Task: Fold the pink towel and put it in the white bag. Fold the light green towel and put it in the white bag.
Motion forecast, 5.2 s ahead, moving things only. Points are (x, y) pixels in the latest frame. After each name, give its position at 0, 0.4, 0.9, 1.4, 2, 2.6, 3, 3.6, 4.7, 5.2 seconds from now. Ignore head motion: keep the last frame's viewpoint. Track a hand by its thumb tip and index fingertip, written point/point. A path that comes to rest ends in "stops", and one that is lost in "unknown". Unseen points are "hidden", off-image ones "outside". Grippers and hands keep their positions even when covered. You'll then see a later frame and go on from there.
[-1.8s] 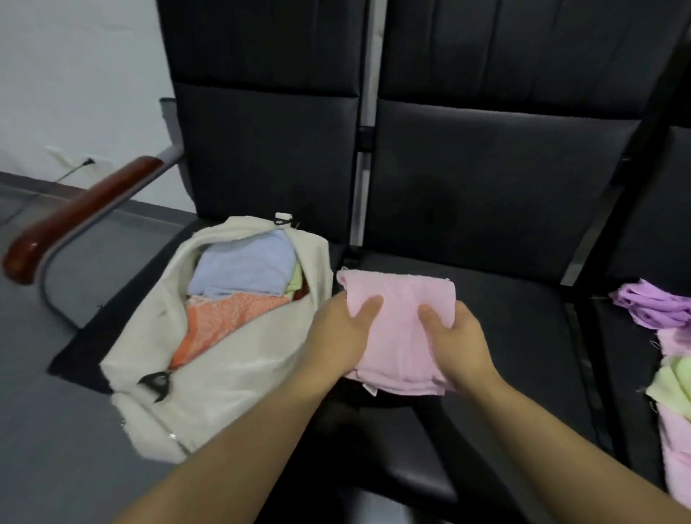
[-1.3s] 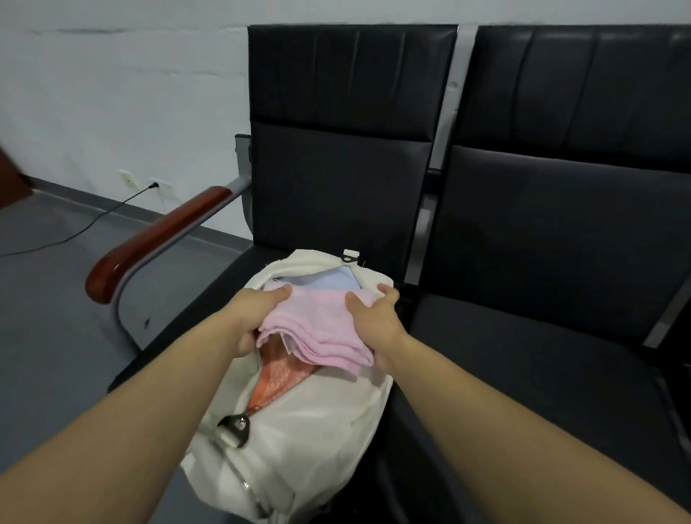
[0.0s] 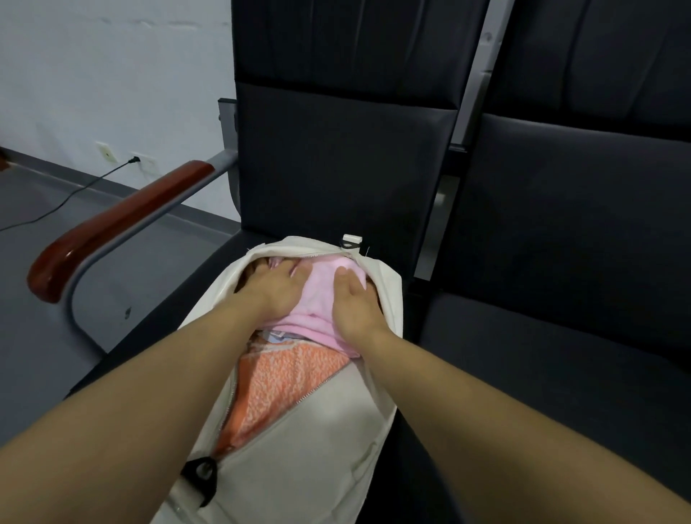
folded pink towel: (315, 299) (323, 284) (314, 309) stops
left hand: (305, 263)/(298, 251) (309, 282)/(297, 260) (335, 319)/(321, 291) outside outside outside outside outside unknown
right hand: (341, 265)/(343, 267) (329, 299)/(334, 279) (398, 338)/(404, 293) outside outside outside outside outside unknown

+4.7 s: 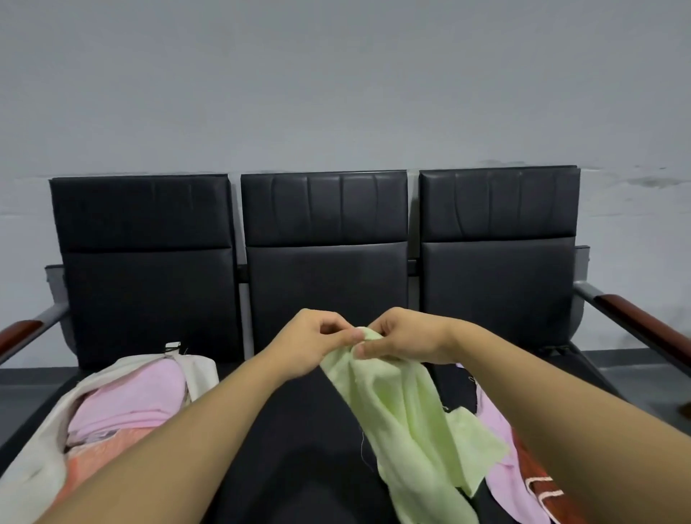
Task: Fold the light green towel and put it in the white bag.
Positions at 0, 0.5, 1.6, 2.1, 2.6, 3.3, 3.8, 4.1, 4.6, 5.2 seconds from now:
light green towel: (410, 427) (362, 408) (324, 396) (323, 400) (321, 397) (333, 411) (326, 388) (338, 389) (385, 453) (361, 438)
left hand: (364, 330)/(363, 338) (324, 343)/(315, 340) (229, 285)/(214, 316) (182, 284)/(177, 306) (167, 295)/(157, 314) (155, 324)/(138, 318) (133, 292)/(124, 333) (126, 277)/(115, 322) (129, 276)/(114, 321) (236, 352)/(226, 373)
right hand: (352, 351)/(379, 359) (381, 355)/(400, 371) (403, 356)/(449, 362) (424, 359)/(473, 371) (433, 340)/(459, 358) (463, 370)/(505, 377) (471, 314)/(507, 334) (495, 309)/(547, 326) (547, 307)/(603, 318) (461, 359)/(486, 364)

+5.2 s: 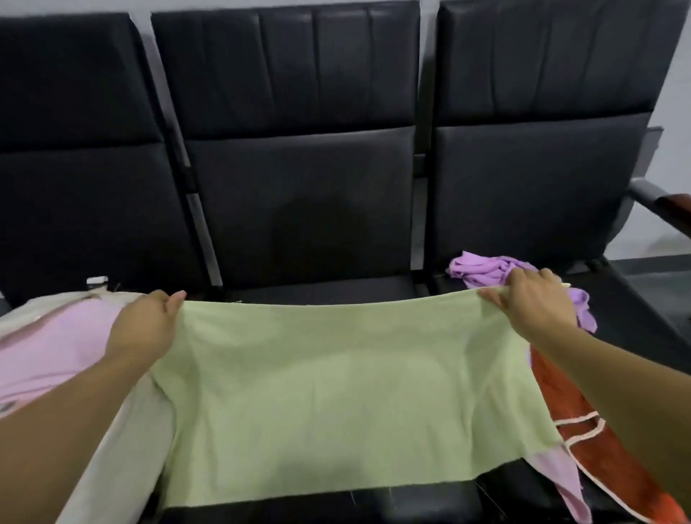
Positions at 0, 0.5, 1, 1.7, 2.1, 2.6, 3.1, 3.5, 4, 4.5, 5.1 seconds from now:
light green towel: (351, 394) (351, 382) (359, 378) (370, 374) (374, 370) (375, 369) (361, 368) (345, 377) (291, 387) (273, 395) (290, 389)
left hand: (177, 289)/(168, 316) (247, 298)/(228, 290) (371, 375)/(349, 344) (551, 379)/(530, 390) (542, 386)/(519, 389) (513, 379)/(531, 372) (522, 374)/(497, 349) (469, 367)/(472, 344) (286, 336)/(295, 358) (195, 397)/(177, 391) (321, 423)/(307, 380)
right hand: (484, 287)/(516, 292) (447, 295)/(461, 283) (440, 352)/(447, 328) (481, 316)/(483, 307) (492, 313)/(487, 310) (503, 316)/(495, 315) (507, 307)/(496, 306) (482, 274)/(475, 269) (312, 265)/(311, 255) (203, 318)/(207, 300) (374, 390)/(378, 354)

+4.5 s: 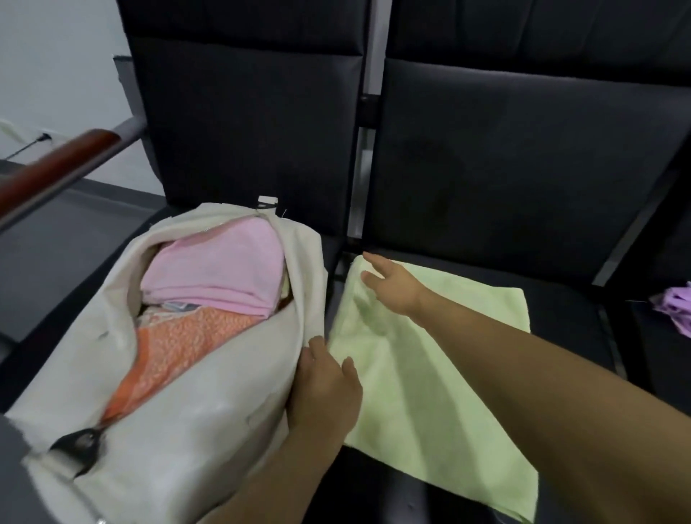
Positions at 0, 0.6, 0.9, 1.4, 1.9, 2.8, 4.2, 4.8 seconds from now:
light green towel: (426, 384) (443, 382) (484, 403) (483, 406) (488, 407) (522, 386) (497, 401) (478, 394)
left hand: (346, 356)/(325, 341) (476, 436)/(463, 379) (517, 454)/(494, 403) (421, 353)/(393, 352) (401, 335)/(384, 340) (423, 307)/(415, 308) (476, 408)/(454, 363) outside/(478, 502)
right hand: (362, 272)/(363, 252) (550, 423)/(554, 379) (600, 441)/(597, 391) (581, 421)/(589, 381) (595, 411)/(614, 417) (651, 387)/(641, 395) (551, 452)/(543, 426) outside/(516, 519)

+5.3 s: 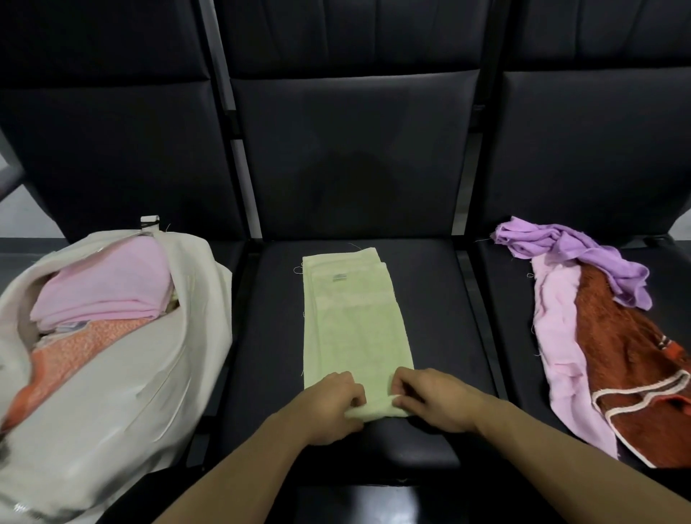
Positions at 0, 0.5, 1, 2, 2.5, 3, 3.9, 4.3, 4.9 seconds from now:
light green towel: (354, 333) (358, 330) (371, 398) (374, 375) (163, 344) (51, 345) (12, 343) (37, 345) (55, 360)
left hand: (366, 425)/(363, 408) (358, 360)/(353, 371) (357, 345)/(355, 351) (348, 339)/(339, 335) (139, 292)/(150, 298) (52, 336)/(78, 334) (101, 301)/(120, 299) (106, 389)/(137, 336) (77, 342)/(84, 312)
right hand: (395, 400)/(400, 397) (395, 391)/(404, 382) (397, 356)/(411, 369) (399, 351)/(411, 356) (229, 301)/(215, 302) (88, 310)/(92, 295) (58, 304)/(90, 312) (45, 295)/(66, 319) (76, 340)/(98, 317)

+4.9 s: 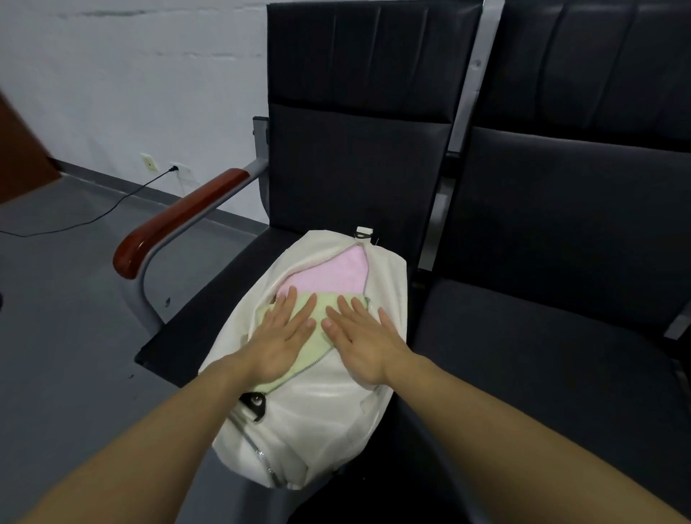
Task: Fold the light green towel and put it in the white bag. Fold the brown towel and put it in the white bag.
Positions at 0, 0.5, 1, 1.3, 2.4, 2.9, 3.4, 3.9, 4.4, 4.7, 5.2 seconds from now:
brown towel with white trim: outside outside outside outside outside outside outside outside outside (662, 481) (561, 457)
left hand: (316, 321)/(318, 296) (343, 310)/(346, 281) (642, 397)/(625, 351) outside outside outside outside (669, 243)/(582, 260) (588, 314)/(499, 315) (588, 316)/(491, 314) (527, 322)/(500, 301)
right hand: (326, 322)/(328, 305) (367, 322)/(369, 292) outside outside outside outside outside outside outside outside outside

